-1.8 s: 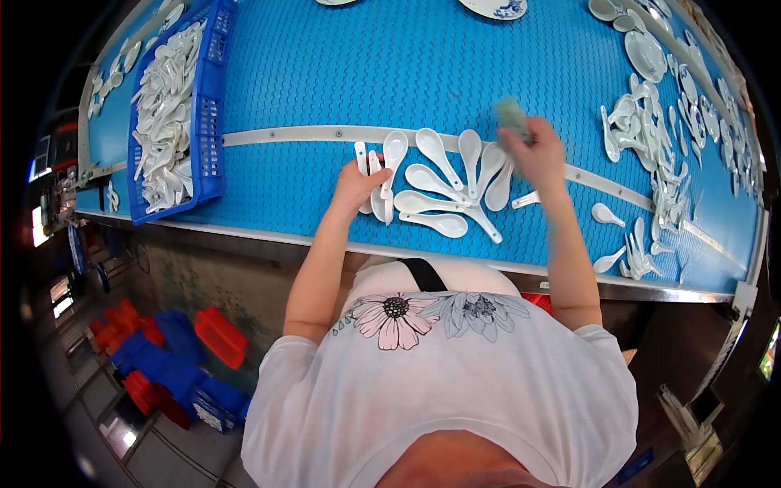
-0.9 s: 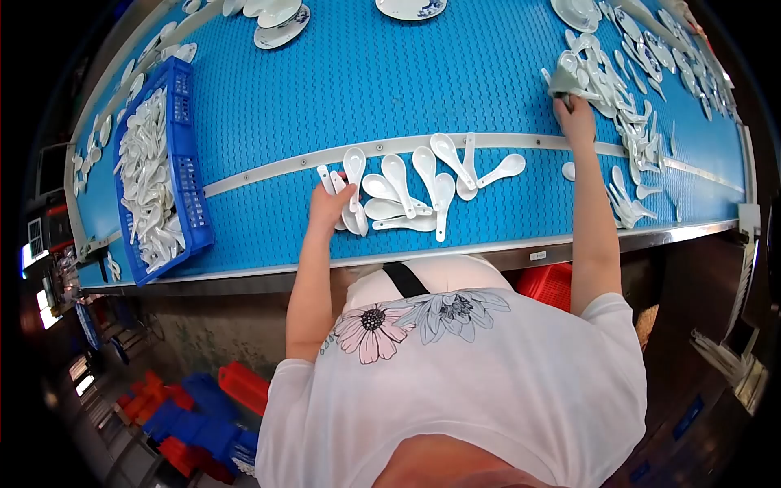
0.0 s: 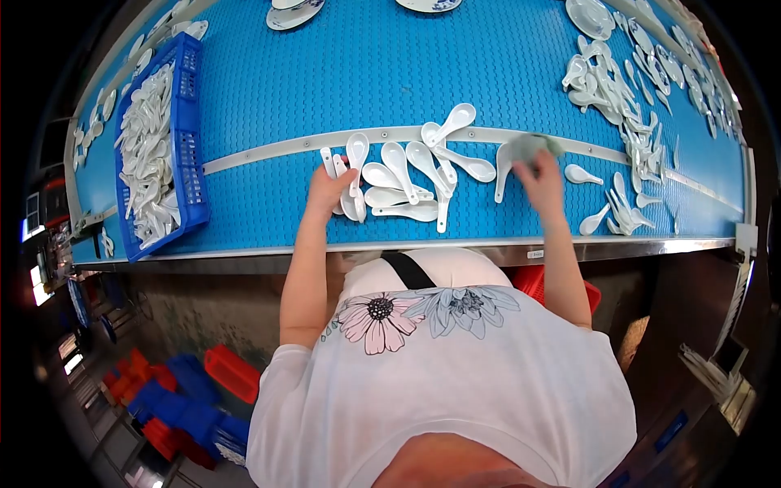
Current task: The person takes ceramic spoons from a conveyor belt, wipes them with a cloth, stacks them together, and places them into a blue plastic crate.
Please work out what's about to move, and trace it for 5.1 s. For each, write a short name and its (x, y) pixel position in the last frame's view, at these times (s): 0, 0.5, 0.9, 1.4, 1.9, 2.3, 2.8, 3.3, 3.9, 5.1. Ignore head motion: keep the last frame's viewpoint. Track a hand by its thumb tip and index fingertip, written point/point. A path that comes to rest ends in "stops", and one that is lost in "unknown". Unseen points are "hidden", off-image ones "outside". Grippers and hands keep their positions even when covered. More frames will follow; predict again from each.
green cloth: (527, 150) (492, 148) (457, 141) (518, 133) (547, 190) (605, 170) (586, 179) (576, 159) (568, 192) (523, 155)
bunch of white spoons: (349, 178) (350, 179) (350, 179) (350, 180) (349, 179) (350, 179) (350, 179) (349, 179) (333, 179) (333, 188)
left hand: (355, 171)/(349, 162) (353, 171)/(347, 162) (354, 172)/(350, 163) (354, 176)/(351, 167) (354, 173)/(350, 163) (354, 173)/(349, 165) (354, 172)/(350, 163) (353, 172)/(350, 163) (335, 173)/(335, 160) (343, 171)/(337, 166)
right hand: (514, 168)/(528, 154) (477, 170)/(489, 152) (456, 166)/(455, 149) (520, 130)/(528, 126) (525, 177)/(543, 161) (619, 163)/(627, 162) (565, 170)/(580, 171) (597, 151)/(597, 142) (560, 200)/(571, 192) (499, 181)/(509, 174)

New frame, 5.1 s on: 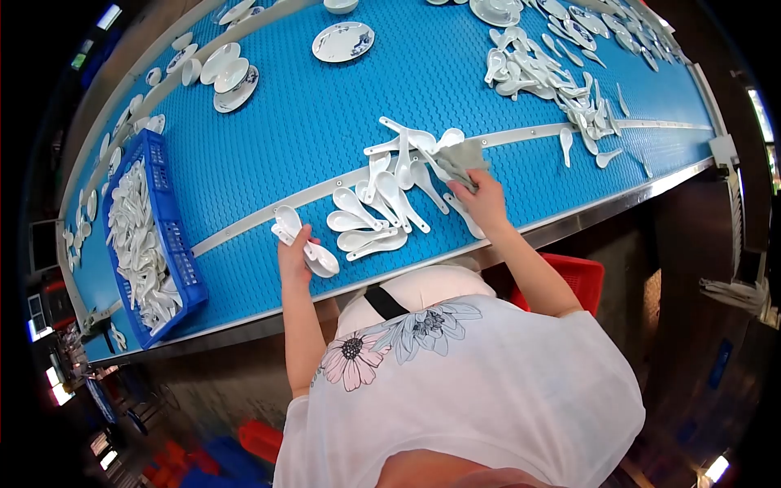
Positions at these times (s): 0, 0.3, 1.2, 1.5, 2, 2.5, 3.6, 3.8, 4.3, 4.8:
green cloth: (461, 160) (358, 231) (396, 201) (353, 228) (361, 227) (374, 212) (460, 196) (427, 182) (459, 202) (505, 195)
bunch of white spoons: (305, 243) (337, 226) (311, 224) (312, 222) (312, 223) (311, 230) (329, 244) (320, 253) (328, 260) (317, 268)
left hand: (308, 225)/(303, 222) (323, 208)/(336, 207) (292, 212)/(299, 204) (318, 217)/(309, 206) (319, 220)/(310, 215) (294, 222)/(293, 215) (311, 228)/(321, 227) (301, 237)/(312, 237) (311, 243)/(322, 244) (301, 250)/(310, 247)
right hand: (447, 192)/(455, 182) (371, 253)/(366, 237) (391, 203)/(367, 180) (357, 231)/(348, 210) (367, 217)/(358, 194) (369, 214)/(356, 199) (428, 198)/(432, 187) (430, 175)/(435, 170) (437, 230)/(443, 202) (505, 186)/(517, 162)

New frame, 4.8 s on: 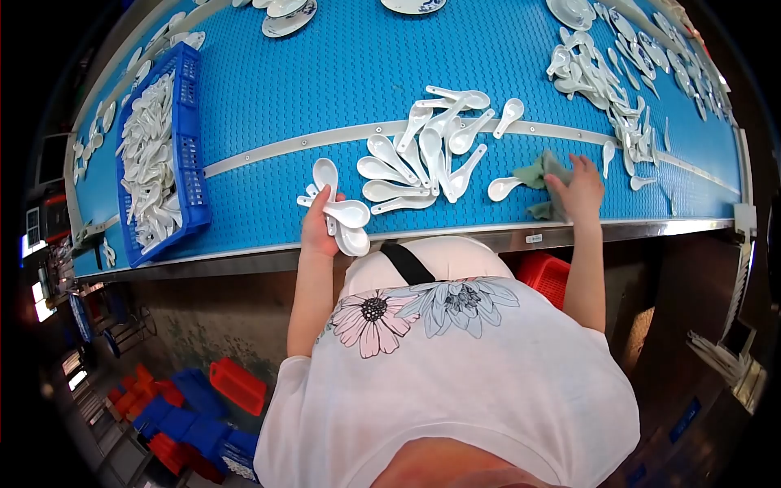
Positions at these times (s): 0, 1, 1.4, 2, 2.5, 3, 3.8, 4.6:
bunch of white spoons: (338, 210) (350, 215) (361, 206) (351, 214) (352, 210) (357, 203) (373, 181) (136, 172)
stack of white spoons: hidden (506, 124) (465, 190) (470, 156) (464, 166) (438, 144) (373, 153) hidden
left hand: (325, 188)/(335, 187) (341, 193)/(349, 195) (355, 184)/(361, 187) (345, 192)/(351, 194) (347, 189)/(353, 192) (347, 184)/(356, 189) (372, 161)/(382, 149) (115, 196)/(131, 166)
right hand: (547, 176)/(563, 157) (499, 136)/(514, 111) (480, 192)/(468, 176) (476, 165)/(471, 144) (477, 167)/(468, 151) (456, 136)/(440, 124) (370, 195)/(383, 139) (474, 112)/(467, 108)

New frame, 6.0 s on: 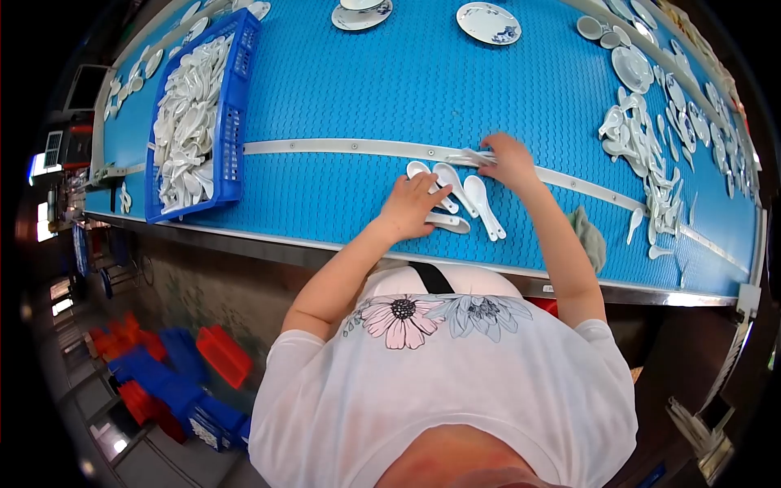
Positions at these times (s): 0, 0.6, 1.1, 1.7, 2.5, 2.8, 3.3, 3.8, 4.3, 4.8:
stack of white spoons: (471, 157) (473, 183) (491, 186) (483, 193) (465, 192) (421, 173) (285, 119) hidden hidden hidden
small bunch of white spoons: (436, 201) (448, 207) (395, 198) (437, 209) (422, 180) (415, 189) hidden hidden hidden hidden
white ceramic spoon: hidden hidden hidden (376, 219) (376, 219) (376, 219) (376, 219) (376, 219) (358, 196) hidden
left hand: (431, 231)/(450, 184) (435, 221)/(451, 176) (404, 186)/(397, 171) (427, 233)/(426, 207) (438, 183)/(429, 166) (427, 173)/(425, 154) (257, 113)/(274, 101) (361, 159)/(352, 143) (356, 201)/(352, 198) (279, 168)/(256, 149)
right hand: (484, 172)/(488, 153) (474, 197)/(488, 177) (492, 204)/(496, 182) (471, 191)/(479, 176) (467, 176)/(464, 171) (427, 184)/(435, 157) (491, 180)/(484, 173) (495, 197)/(494, 191) stops

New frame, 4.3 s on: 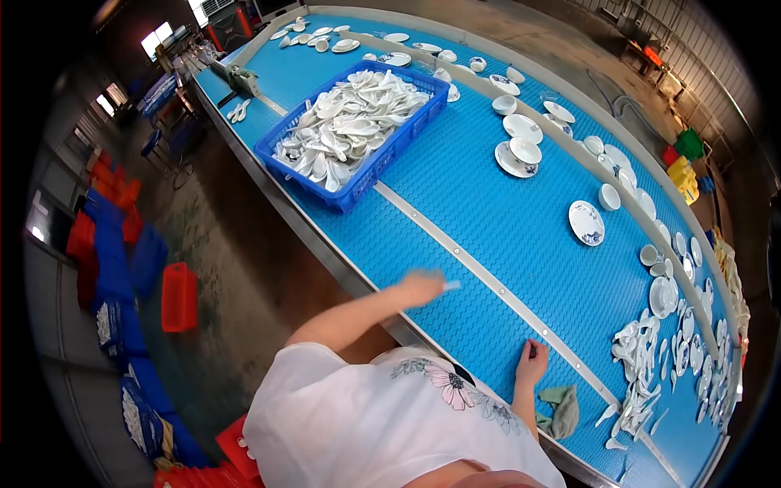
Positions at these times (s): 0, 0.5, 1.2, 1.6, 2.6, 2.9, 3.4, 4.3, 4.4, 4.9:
white ceramic spoon: (607, 414) (607, 414) (607, 414) (607, 414) (585, 376) (584, 374) (584, 371) (571, 404) (562, 402) (398, 232)
white ceramic spoon: (615, 444) (615, 444) (615, 444) (613, 442) (646, 448) (630, 463) (662, 408) hidden hidden hidden
white ceramic spoon: hidden hidden (630, 473) (630, 473) (630, 473) (634, 464) (664, 408) hidden hidden hidden
left hand: (440, 288)/(437, 284) (413, 224)/(406, 197) (507, 346)/(507, 324) (584, 412)/(591, 401) (596, 358)/(591, 364) (594, 356)/(587, 363) (592, 355)/(586, 362) (586, 390)/(584, 387) (577, 388)/(575, 385) (382, 208)/(398, 209)
right hand: (529, 343)/(530, 342) (529, 343)/(531, 342) (617, 441)/(619, 439) (619, 441)/(621, 447) (643, 445)/(647, 447) (627, 468)/(633, 467) (655, 413)/(659, 416) (580, 410)/(587, 397) (575, 409)/(587, 394) (535, 404)/(558, 386)

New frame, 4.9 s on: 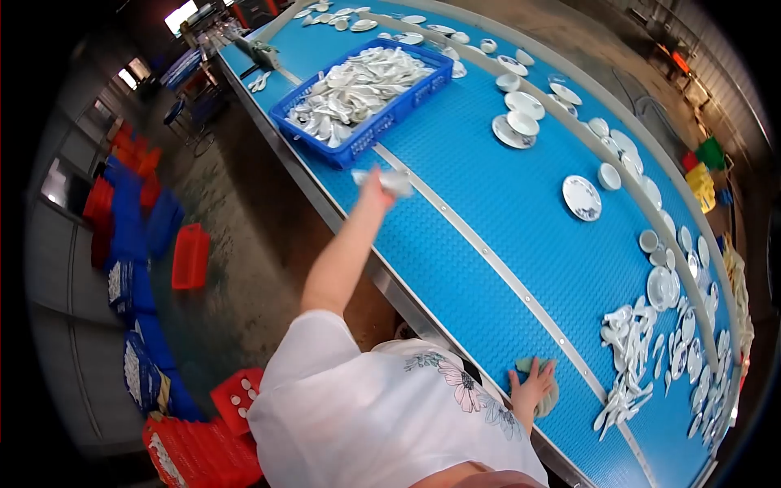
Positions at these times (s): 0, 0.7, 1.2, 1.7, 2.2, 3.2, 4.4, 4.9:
pile of white spoons: (627, 357) (627, 357) (627, 357) (627, 357) (632, 355) (585, 356) (605, 341) (583, 304)
white ceramic spoon: (667, 382) (667, 382) (667, 382) (667, 379) (684, 337) hidden hidden hidden
left hand: (372, 160)/(388, 163) (438, 201)/(423, 178) (474, 258)/(463, 237) (610, 340)/(616, 317) (642, 341)/(652, 320) (570, 310)/(579, 291) (581, 385)/(597, 369) (551, 318)/(561, 294)
right hand: (512, 375)/(537, 359) (528, 369)/(549, 362) (553, 375)/(560, 362) (672, 381)/(677, 380) (690, 344)/(689, 342) (603, 308)/(614, 297) (658, 323)/(665, 323) (668, 324)/(674, 325)

